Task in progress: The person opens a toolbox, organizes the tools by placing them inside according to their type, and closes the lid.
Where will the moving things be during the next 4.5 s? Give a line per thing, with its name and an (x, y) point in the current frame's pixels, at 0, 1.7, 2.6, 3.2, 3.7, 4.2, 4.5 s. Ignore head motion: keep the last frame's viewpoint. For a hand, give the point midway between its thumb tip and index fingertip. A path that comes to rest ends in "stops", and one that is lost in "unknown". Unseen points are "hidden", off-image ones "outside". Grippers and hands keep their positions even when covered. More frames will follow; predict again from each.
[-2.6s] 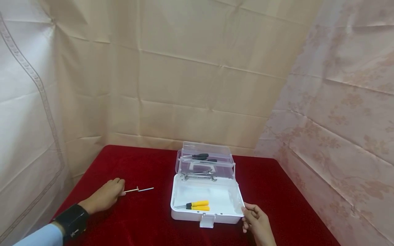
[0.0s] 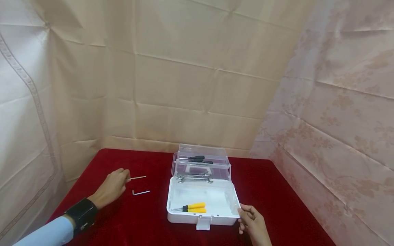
brass-colored hex key: (135, 178) (157, 156) (168, 151) (175, 149) (183, 148) (187, 148) hidden
left hand: (129, 181) (153, 158) (166, 151) (173, 150) (179, 150) (182, 152) unknown

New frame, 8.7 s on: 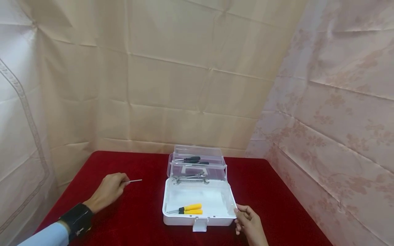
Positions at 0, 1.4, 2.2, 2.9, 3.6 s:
silver hex key: (134, 180) (154, 160) (167, 155) (175, 152) hidden
left hand: (129, 183) (151, 163) (166, 158) (176, 153) unknown

